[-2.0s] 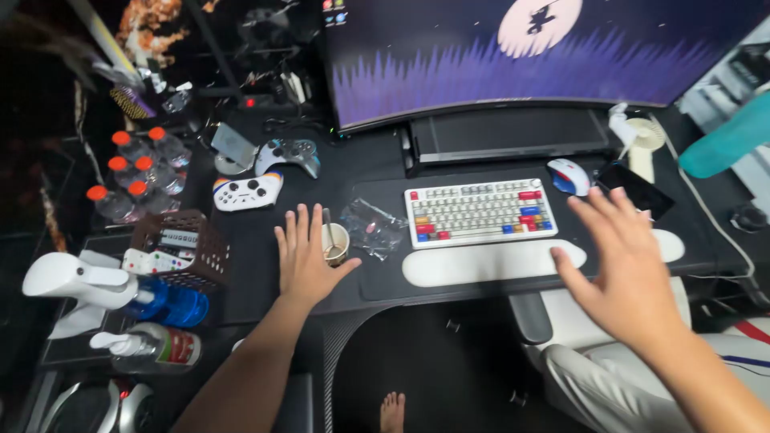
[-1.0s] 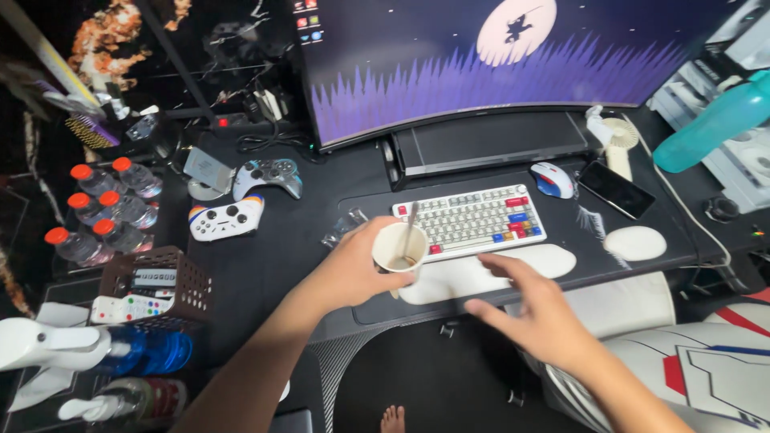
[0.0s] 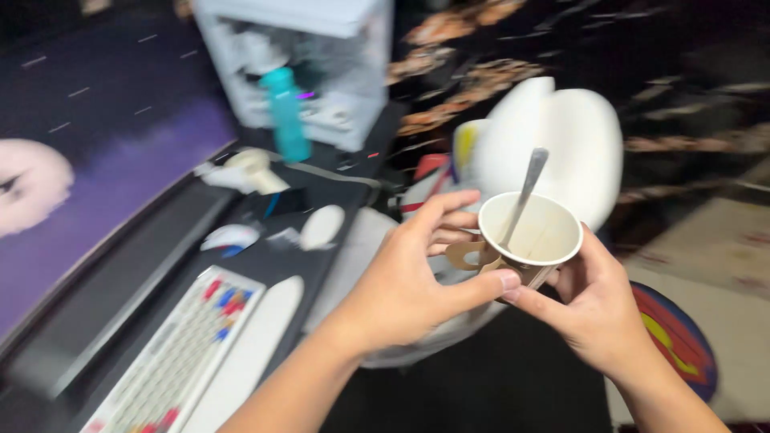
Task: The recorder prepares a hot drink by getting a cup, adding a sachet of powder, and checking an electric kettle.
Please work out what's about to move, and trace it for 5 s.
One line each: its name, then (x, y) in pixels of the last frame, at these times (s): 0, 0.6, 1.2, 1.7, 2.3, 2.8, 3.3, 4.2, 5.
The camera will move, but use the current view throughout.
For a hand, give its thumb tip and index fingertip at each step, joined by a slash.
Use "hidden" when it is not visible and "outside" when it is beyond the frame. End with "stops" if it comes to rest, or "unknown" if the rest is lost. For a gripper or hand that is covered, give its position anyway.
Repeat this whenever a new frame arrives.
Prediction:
dark patterned paper cup with spoon: (527, 241) (474, 209) (483, 159) (565, 157) (689, 127) (707, 113) outside outside outside
left hand: (507, 287)/(476, 193) (431, 209)/(441, 198) (453, 148)/(459, 150) (538, 145)/(547, 146) (665, 114)/(667, 121) (690, 98)/(693, 104) outside outside outside
right hand: (513, 291)/(526, 218) (451, 232)/(488, 203) (457, 167)/(493, 161) (535, 155)/(572, 156) (657, 125)/(700, 123) (677, 113)/(717, 115) (758, 138)/outside outside outside

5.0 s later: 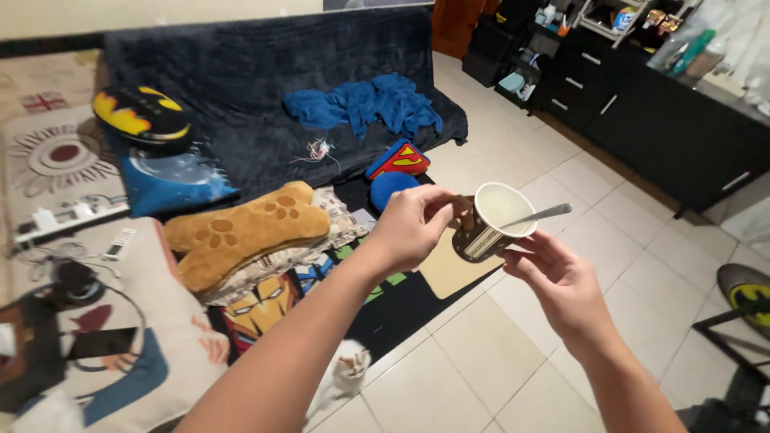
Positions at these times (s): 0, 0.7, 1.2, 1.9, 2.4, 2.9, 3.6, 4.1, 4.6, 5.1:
dark patterned paper cup with spoon: (493, 221) (551, 144) (554, 113) (581, 80) (626, 34) (660, 12) outside (733, 5) (745, 25) (731, 43)
left hand: (453, 208)/(464, 204) (519, 137)/(525, 134) (531, 107)/(536, 107) (564, 69)/(563, 76) (609, 21)/(608, 30) (645, 1)/(644, 8) outside outside/(721, 0) (730, 17)/(731, 23) (718, 38)/(719, 43)
right hand: (517, 257)/(514, 227) (590, 186)/(591, 182) (589, 152)/(586, 146) (591, 103)/(597, 95) (646, 62)/(648, 60) (668, 28)/(673, 25) (731, 25)/(733, 23) (748, 28)/(746, 28) (754, 48)/(755, 47) (740, 60)/(736, 62)

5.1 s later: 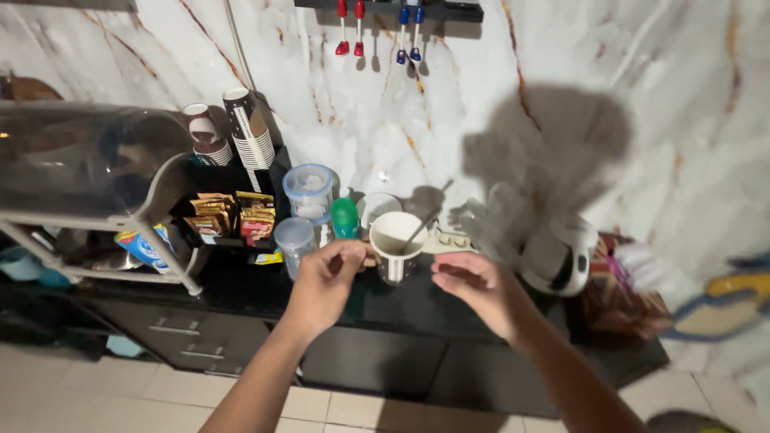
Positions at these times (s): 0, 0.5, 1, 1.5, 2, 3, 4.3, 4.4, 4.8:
dark patterned paper cup with spoon: (397, 245) (425, 214) (450, 210) (473, 235) (467, 239) (463, 239) (478, 247) (476, 258) (461, 283)
left hand: (360, 251)/(373, 252) (379, 236)/(386, 235) (398, 238)/(401, 237) (416, 263)/(417, 250) (405, 264)/(406, 251) (390, 268)/(393, 265) (415, 267)/(411, 259) (420, 279)/(417, 271) (419, 305)/(415, 295)
right hand: (442, 281)/(435, 266) (432, 245)/(425, 226) (435, 243)/(427, 204) (445, 269)/(453, 230) (443, 271)/(456, 233) (436, 278)/(433, 242) (460, 286)/(460, 234) (463, 296)/(459, 247) (459, 317)/(451, 275)

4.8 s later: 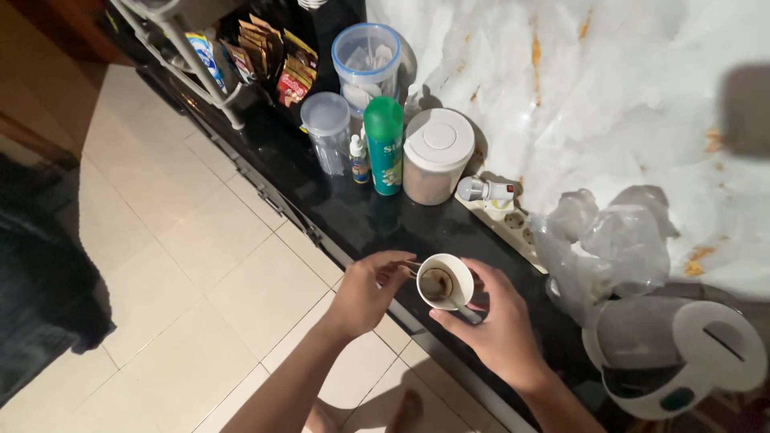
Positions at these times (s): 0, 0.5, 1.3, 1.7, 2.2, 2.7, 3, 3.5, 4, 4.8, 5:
dark patterned paper cup with spoon: (444, 283) (425, 262) (431, 247) stops
left hand: (406, 272)/(411, 257) (387, 267)/(396, 240) (371, 259)/(371, 235) (262, 185)/(300, 184) outside/(71, 112) outside outside outside outside outside outside
right hand: (435, 313)/(459, 262) (424, 288)/(438, 246) (456, 271)/(468, 247) (530, 210)/(496, 208) (512, 79)/(459, 83) (288, 40)/(269, 56) (140, 7)/(143, 21) outside outside outside outside

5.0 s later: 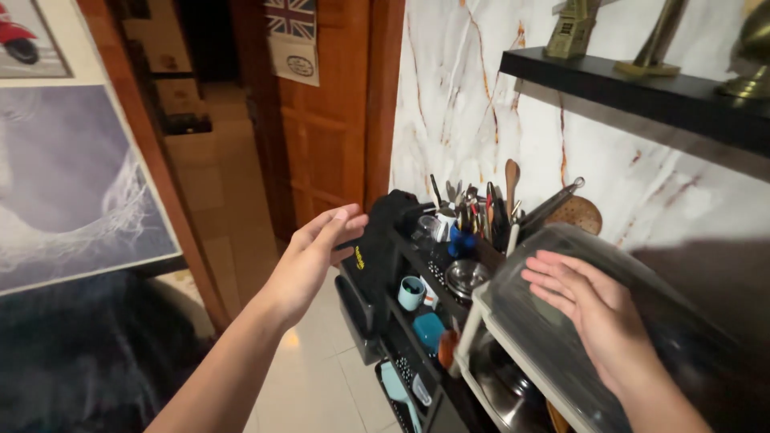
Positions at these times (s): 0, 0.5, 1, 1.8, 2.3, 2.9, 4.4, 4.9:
left hand: (340, 212)/(357, 207) (337, 166)/(360, 169) (466, 191)/(500, 209) outside unknown
right hand: (563, 266)/(539, 259) (513, 233)/(500, 228) (673, 376)/(661, 363) unknown

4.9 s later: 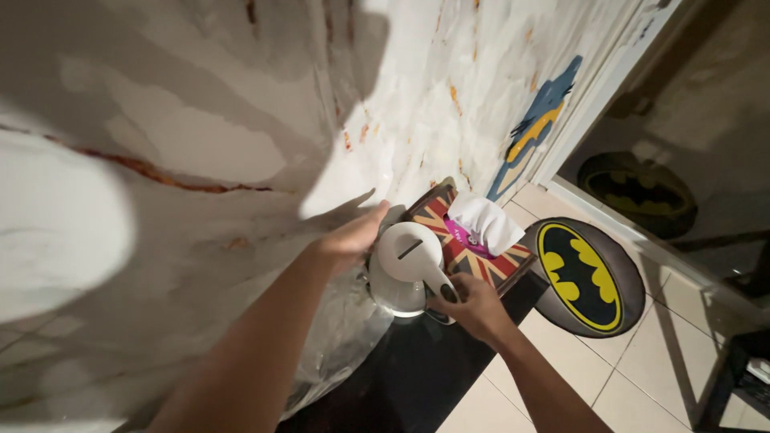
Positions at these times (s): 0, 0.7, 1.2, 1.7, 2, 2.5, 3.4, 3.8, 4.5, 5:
glass electric kettle with white lid: (407, 268) (409, 283) (497, 289) (553, 306) (516, 296) (416, 274) (452, 333) (559, 344) outside outside
left hand: (388, 204)/(411, 226) (394, 210)/(394, 227) (421, 266)/(414, 212) (397, 263)/(434, 230) (384, 247)/(445, 238) (309, 212)/(398, 223) (232, 251)/(356, 245) outside/(320, 317) outside/(394, 266) unknown
right hand: (431, 304)/(442, 290) (438, 314)/(437, 310) (578, 359)/(586, 369) (693, 395)/outside (664, 363)/(698, 407) (538, 335)/(563, 402) unknown

